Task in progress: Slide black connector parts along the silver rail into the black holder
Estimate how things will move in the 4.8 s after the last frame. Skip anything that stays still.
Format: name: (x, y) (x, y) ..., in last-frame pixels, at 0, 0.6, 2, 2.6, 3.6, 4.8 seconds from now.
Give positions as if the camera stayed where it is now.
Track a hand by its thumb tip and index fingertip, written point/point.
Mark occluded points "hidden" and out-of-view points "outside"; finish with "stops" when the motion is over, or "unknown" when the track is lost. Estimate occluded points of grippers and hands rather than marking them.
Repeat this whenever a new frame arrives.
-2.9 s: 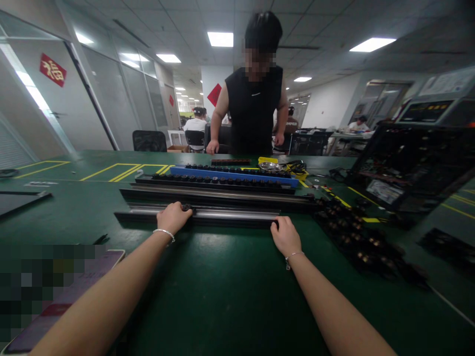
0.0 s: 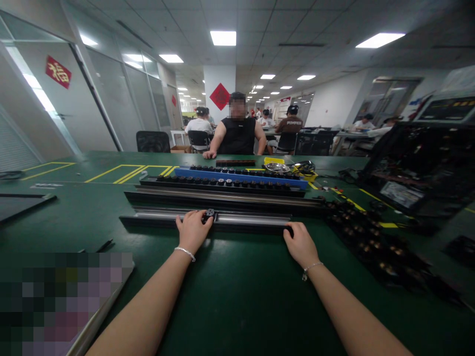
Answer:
black socket connector: (210, 213) (214, 214) (222, 215) (225, 215) (230, 216) (236, 215)
left hand: (211, 218)/(207, 213) (213, 218)/(211, 214) (219, 221)/(217, 216) (221, 224)/(221, 216) (226, 228)/(226, 218) (230, 232)/(232, 220)

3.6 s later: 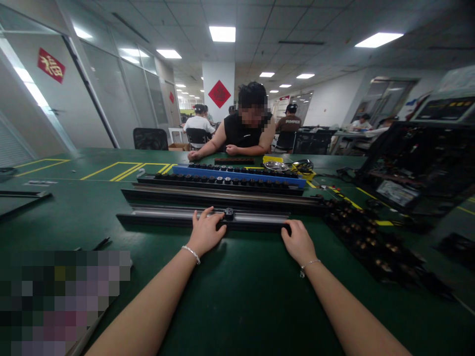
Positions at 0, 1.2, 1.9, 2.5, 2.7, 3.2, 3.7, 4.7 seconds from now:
black socket connector: (229, 214) (235, 213) (238, 214) (242, 215) (243, 215) (245, 215) (248, 215) (259, 215)
left hand: (225, 226)/(225, 216) (229, 230)/(231, 218) (230, 233)/(234, 219) stops
right hand: (285, 228)/(283, 224) (283, 228)/(282, 222) (248, 219)/(249, 213) (238, 217)/(244, 211) (239, 215)/(244, 211) (241, 215)/(245, 212) (244, 215)/(248, 212) (257, 216)/(260, 213)

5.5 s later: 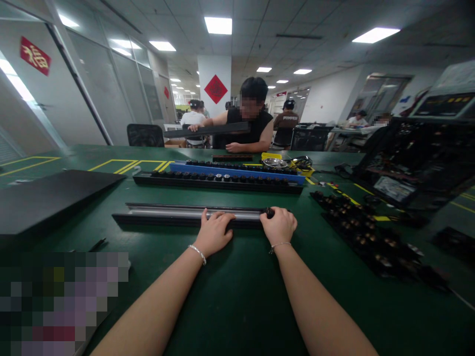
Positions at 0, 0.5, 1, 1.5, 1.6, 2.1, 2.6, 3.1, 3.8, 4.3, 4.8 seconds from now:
silver-lined black channel rail: (205, 217) (204, 217) (207, 216) (206, 216) (206, 216) (206, 216) (206, 216) (205, 216) (206, 217) (208, 214) (220, 202)
black socket connector: (269, 213) (272, 213) (276, 214) (280, 214) (281, 214) (285, 215) (288, 214) (293, 215) (322, 219) hidden hidden
left hand: (231, 230)/(236, 218) (229, 227)/(236, 218) (226, 224)/(236, 218) (225, 223)/(235, 218) (225, 223)/(235, 218) (223, 224)/(234, 218) (221, 224)/(234, 219) (222, 223)/(233, 218) (222, 223)/(233, 219) (222, 221)/(233, 217) (224, 212)/(234, 210)
right hand: (266, 214)/(270, 211) (268, 215)/(272, 211) (272, 214)/(276, 210) (275, 214)/(278, 210) (277, 214)/(279, 210) (281, 214)/(284, 210) (283, 214)/(286, 211) (287, 214)/(292, 211) (314, 219)/(322, 218) (314, 211)/(317, 204) (287, 189)/(289, 186)

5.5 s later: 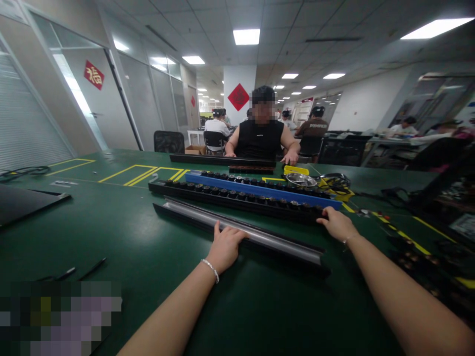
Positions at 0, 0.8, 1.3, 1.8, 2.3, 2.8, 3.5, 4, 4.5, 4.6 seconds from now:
black rail filled with sockets: (237, 201) (239, 204) (233, 218) (218, 249) (219, 257) (216, 258) (212, 262) stops
black socket connector: hidden (282, 206) (286, 226) (278, 254) (283, 261) (283, 263) (284, 266) (290, 267) (309, 274) (310, 269)
black socket connector: hidden (268, 202) (269, 220) (260, 249) (265, 255) (264, 258) (266, 261) (272, 261) (289, 267) (287, 266)
left hand: (236, 240)/(249, 238) (237, 211)/(238, 211) (232, 216)/(232, 222) (221, 249)/(223, 255) (225, 257)/(227, 265) (223, 258)/(223, 270) (236, 278)/(243, 272) (236, 275)/(243, 272) (238, 274)/(244, 272) (247, 275)/(253, 265)
right hand: (318, 218)/(323, 216) (338, 228)/(339, 228) (348, 259)/(350, 257) (346, 291)/(349, 287) (349, 297)/(349, 292) (345, 295)/(346, 292) (327, 297)/(328, 282) (318, 294)/(316, 279) (314, 283)/(316, 271) (307, 272)/(313, 258)

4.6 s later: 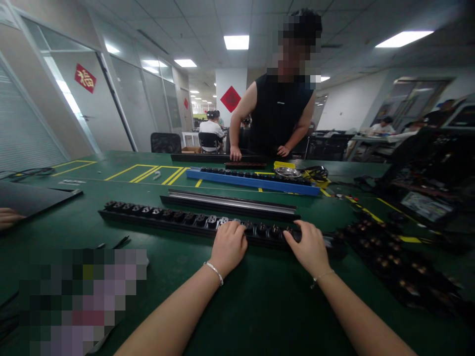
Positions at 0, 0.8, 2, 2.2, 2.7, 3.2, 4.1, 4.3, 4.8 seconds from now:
black rail filled with sockets: (217, 226) (216, 227) (212, 226) (212, 226) (212, 226) (207, 225) stops
black socket connector: (291, 232) (295, 233) (322, 236) (327, 237) (338, 237) (339, 237) (355, 240) stops
left hand: (245, 237)/(249, 231) (276, 245)/(286, 233) (272, 249)/(284, 238) (272, 249)/(284, 238) (271, 249)/(284, 238) (269, 247)/(283, 238) (269, 246)/(283, 238) (268, 246)/(283, 238) (270, 240)/(271, 221)
right hand: (289, 233)/(294, 226) (289, 233)/(291, 229) (316, 237)/(320, 232) (320, 237)/(324, 231) (330, 238)/(334, 233) (333, 240)/(334, 233) (347, 244)/(348, 237) (347, 240)/(350, 234) (297, 227)/(295, 220)

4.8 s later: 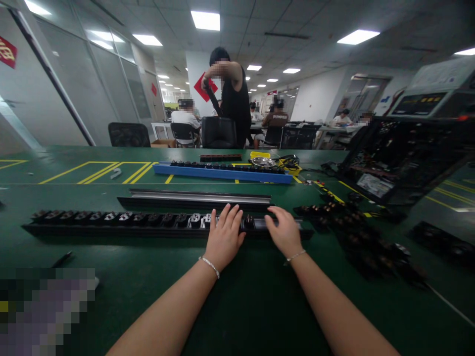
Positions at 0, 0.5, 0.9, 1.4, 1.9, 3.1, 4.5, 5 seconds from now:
black socket connector: (249, 221) (250, 220) (251, 221) (254, 220) (257, 221) (263, 221) (272, 220) (272, 219)
right hand: (270, 216)/(268, 209) (246, 222)/(251, 221) (247, 221)/(252, 221) (251, 220)/(254, 219) (254, 220)/(257, 219) (260, 220)/(262, 218) (268, 220)/(271, 219) (269, 219)/(271, 217)

